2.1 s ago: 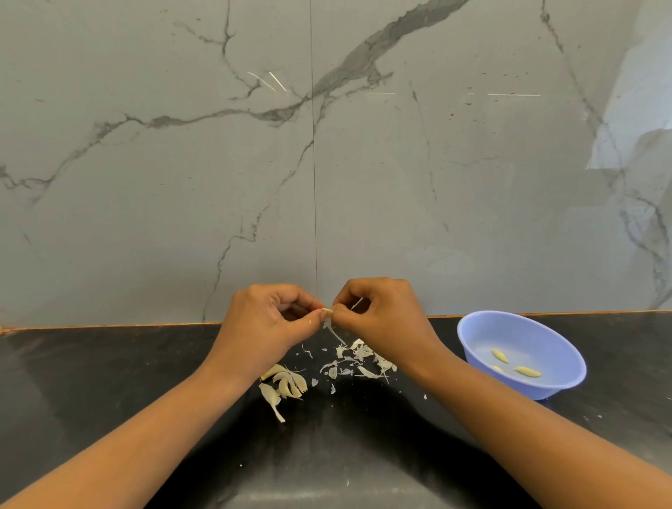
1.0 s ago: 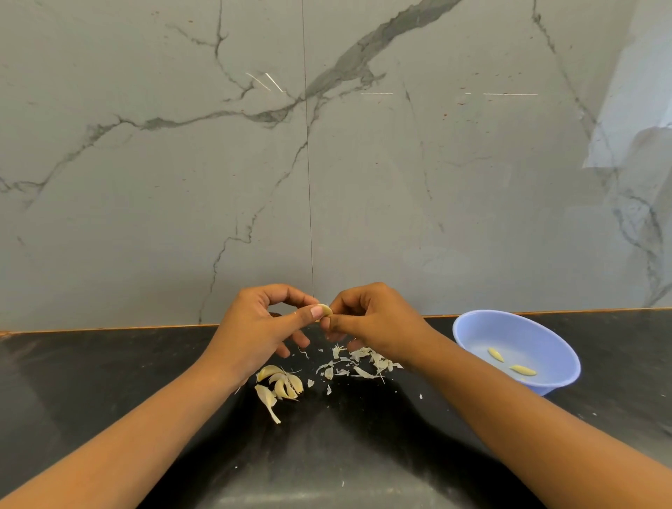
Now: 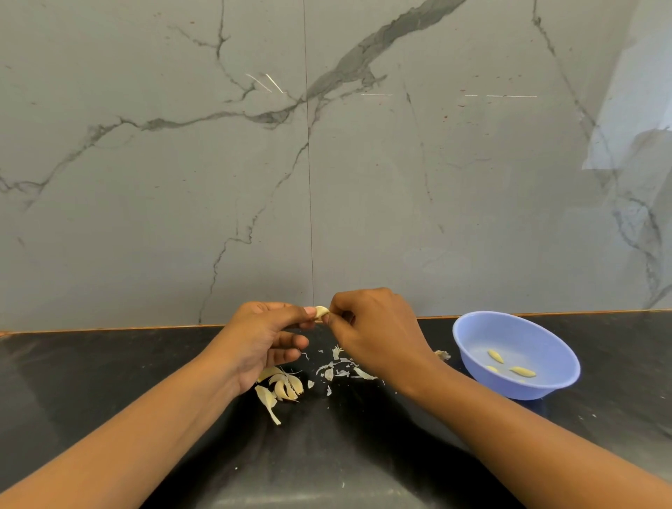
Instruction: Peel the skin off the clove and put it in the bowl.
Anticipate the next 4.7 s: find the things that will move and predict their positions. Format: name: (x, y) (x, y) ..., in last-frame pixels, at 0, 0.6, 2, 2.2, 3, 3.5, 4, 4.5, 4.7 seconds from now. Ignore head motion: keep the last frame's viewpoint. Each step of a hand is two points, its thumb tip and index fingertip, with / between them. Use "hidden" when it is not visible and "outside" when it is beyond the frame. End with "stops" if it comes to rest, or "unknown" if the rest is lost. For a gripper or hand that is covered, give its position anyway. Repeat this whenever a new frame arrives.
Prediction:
plump pale garlic clove: (320, 312) (316, 311) (324, 301) (324, 303) (322, 302) (321, 305) (320, 303) (314, 308) (306, 301)
left hand: (316, 310)/(317, 318) (312, 310)/(315, 314) (320, 307)/(322, 302) (316, 306)/(321, 305) (315, 307)/(322, 307) (314, 305)/(317, 307) (315, 305)/(319, 310) (312, 302)/(317, 311) (303, 296)/(310, 305)
right hand: (324, 307)/(330, 319) (340, 311)/(359, 319) (329, 307)/(327, 307) (323, 310)/(328, 307) (325, 306)/(331, 302) (322, 308)/(328, 305) (322, 305)/(329, 306) (326, 318)/(326, 316) (326, 316)/(330, 312)

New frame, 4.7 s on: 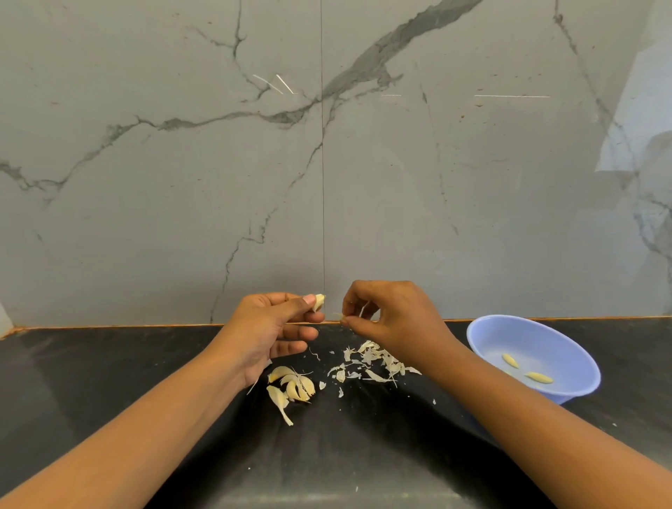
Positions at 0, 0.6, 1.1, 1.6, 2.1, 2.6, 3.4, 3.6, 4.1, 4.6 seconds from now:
plump pale garlic clove: (318, 301) (328, 308) (327, 305) (329, 313) (330, 306) (334, 304) (342, 308) (342, 305) (336, 305) (335, 301)
left hand: (316, 297)/(322, 305) (324, 308)/(327, 308) (324, 305)/(327, 307) (324, 311)/(330, 315) (322, 302)/(328, 300) (326, 304)/(329, 311) (332, 307)/(327, 315) (330, 294)/(326, 308) (330, 302)/(331, 311) (329, 298)/(329, 317)
right hand: (338, 317)/(342, 313) (335, 309)/(335, 304) (326, 321)/(330, 323) (330, 311)/(332, 310) (336, 307)/(333, 306) (335, 304)/(334, 305) (341, 308)/(340, 315) (341, 305)/(338, 312) (332, 306)/(335, 312) (334, 299)/(339, 301)

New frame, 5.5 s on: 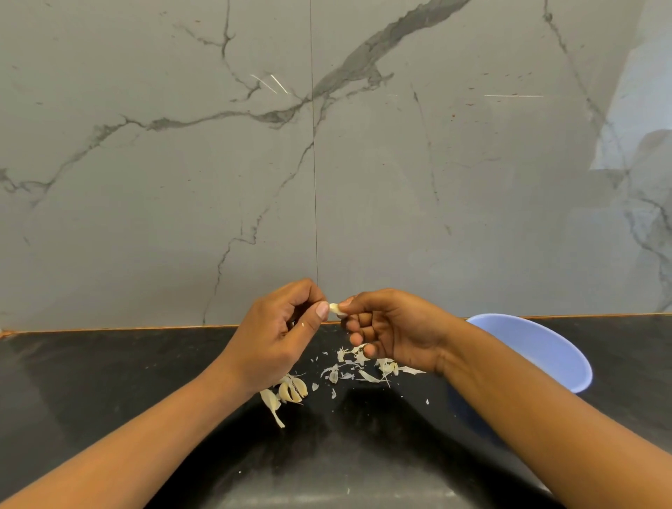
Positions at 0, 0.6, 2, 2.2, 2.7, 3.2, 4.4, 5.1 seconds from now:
plump pale garlic clove: (336, 310) (325, 295) (340, 310) (335, 308) (333, 311) (335, 313) (335, 319) (333, 322)
left hand: (329, 305)/(324, 322) (311, 291)/(317, 316) (335, 314)/(340, 302) (332, 310)/(332, 305) (328, 307)/(329, 310) (327, 308)/(334, 310) (328, 315)/(334, 310) (331, 314)/(333, 313)
right hand: (334, 308)/(335, 316) (330, 293)/(335, 291) (341, 313)/(339, 326) (342, 294)/(339, 306) (334, 305)/(335, 310) (344, 304)/(343, 311) (335, 308)/(341, 317) (329, 313)/(335, 320)

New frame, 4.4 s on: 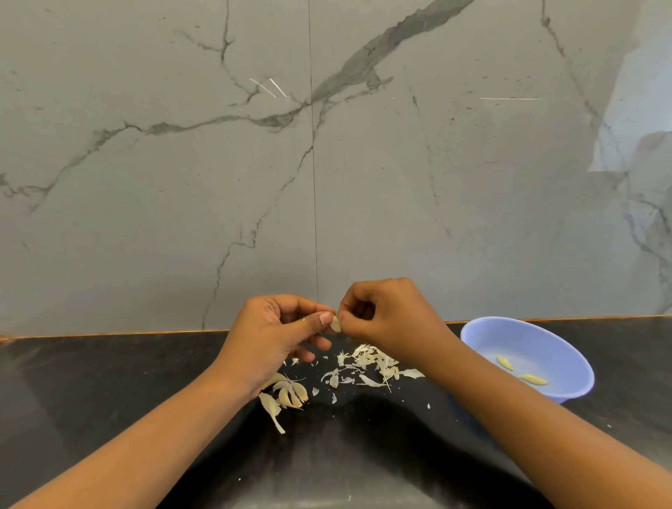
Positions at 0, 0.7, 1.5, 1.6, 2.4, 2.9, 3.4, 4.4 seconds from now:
plump pale garlic clove: (335, 323) (334, 326) (336, 316) (332, 316) (335, 323) (332, 312) (334, 310) (474, 323)
left hand: (328, 319)/(335, 314) (331, 318)/(333, 317) (326, 316)/(328, 311) (323, 314)/(327, 310) (328, 316)/(333, 314) (323, 310)/(326, 303) (327, 315)/(327, 306) (293, 310)/(321, 300)
right hand: (336, 311)/(341, 320) (329, 317)/(335, 324) (349, 314)/(348, 319) (348, 314)/(353, 314) (340, 333)/(341, 318) (361, 311)/(360, 311) (340, 294)/(340, 321) (479, 317)/(477, 320)

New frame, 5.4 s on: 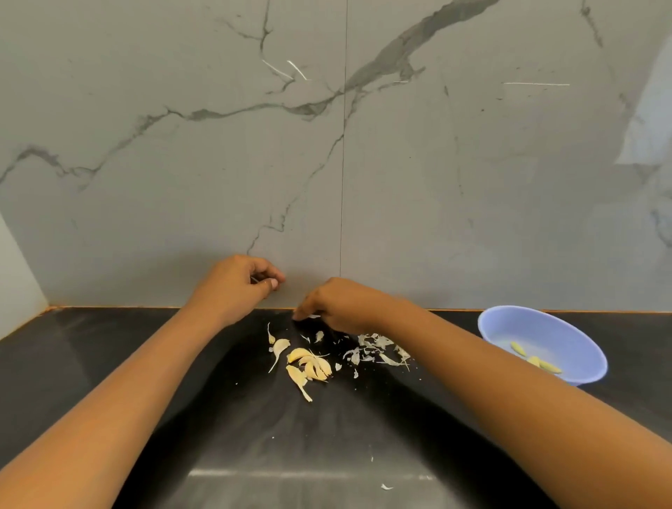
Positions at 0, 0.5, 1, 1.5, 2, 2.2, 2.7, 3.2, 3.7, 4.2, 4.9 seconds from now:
tiny garlic clove: (319, 336) (330, 341) (347, 342) (365, 343) (371, 309) (367, 309) (357, 300) (354, 305) hidden hidden (354, 288)
left hand: (275, 281)/(287, 279) (301, 305)/(311, 300) (323, 314)/(332, 310) (322, 316)/(333, 311) (335, 315)/(343, 312) (340, 315)/(347, 311) (353, 303)/(354, 303) (347, 307)/(350, 303) (327, 299)/(328, 301) (328, 329)/(330, 313) (349, 295)/(352, 287)
right hand: (327, 307)/(294, 313) (333, 331)/(320, 334) (359, 316)/(351, 313) (363, 336)/(359, 339) (369, 317)/(363, 308) (361, 305)/(365, 300) (353, 300)/(354, 298) (356, 306)/(353, 299) (354, 315)/(347, 316) (349, 313)/(338, 310) (354, 290)/(355, 283)

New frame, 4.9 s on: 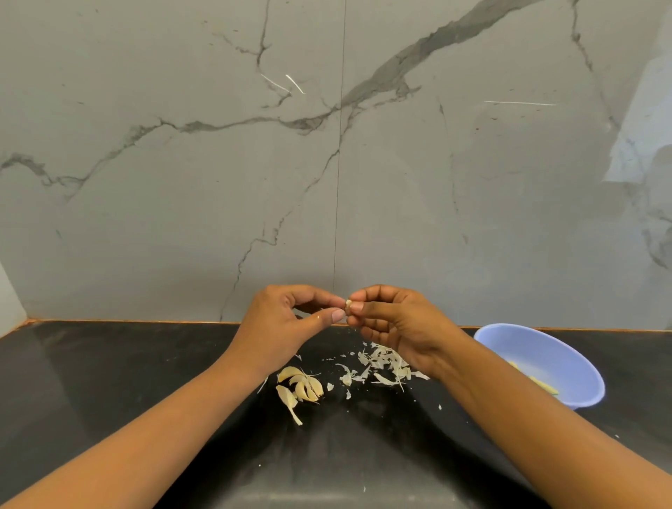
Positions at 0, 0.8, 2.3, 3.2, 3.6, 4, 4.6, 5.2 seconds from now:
left hand: (343, 312)/(346, 303) (338, 314)/(340, 303) (335, 300)/(339, 304) (344, 307)/(343, 314) (334, 305)/(338, 316) (337, 304)/(342, 316) stops
right hand: (348, 307)/(349, 300) (343, 308)/(339, 312) (340, 301)/(342, 299) (349, 300)/(345, 315) (342, 303)/(347, 310) (349, 306)/(354, 311) (345, 309)/(345, 310) (351, 305)/(347, 318)

